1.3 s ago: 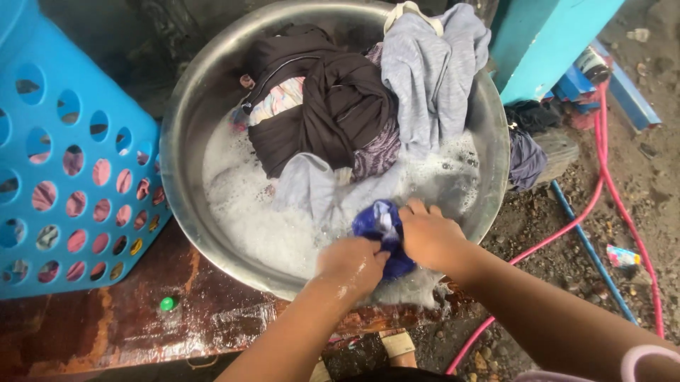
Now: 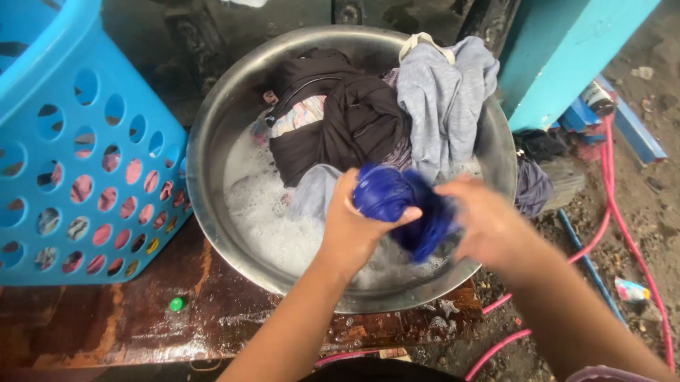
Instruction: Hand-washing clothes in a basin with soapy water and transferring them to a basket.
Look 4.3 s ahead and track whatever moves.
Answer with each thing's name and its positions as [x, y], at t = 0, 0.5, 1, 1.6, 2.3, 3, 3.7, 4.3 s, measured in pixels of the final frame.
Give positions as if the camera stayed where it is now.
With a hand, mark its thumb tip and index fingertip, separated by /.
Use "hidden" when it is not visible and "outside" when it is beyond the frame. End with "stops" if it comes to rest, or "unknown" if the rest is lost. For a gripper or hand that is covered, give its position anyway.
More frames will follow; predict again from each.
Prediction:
dark blue garment with white trim: [402, 207] [397, 206] [390, 205] [398, 181] [400, 201] [315, 221] outside hidden
left hand: [422, 223]/[391, 186] [370, 186]/[384, 164] [338, 166]/[385, 173] [386, 136]/[382, 143] [364, 178]/[381, 180] [252, 241]/[284, 207] unknown
right hand: [444, 185]/[443, 183] [419, 183]/[387, 185] [418, 165]/[387, 174] [408, 131]/[390, 148] [408, 165]/[407, 167] [361, 189]/[355, 186] [169, 272]/[180, 272] [34, 336]/[56, 338]

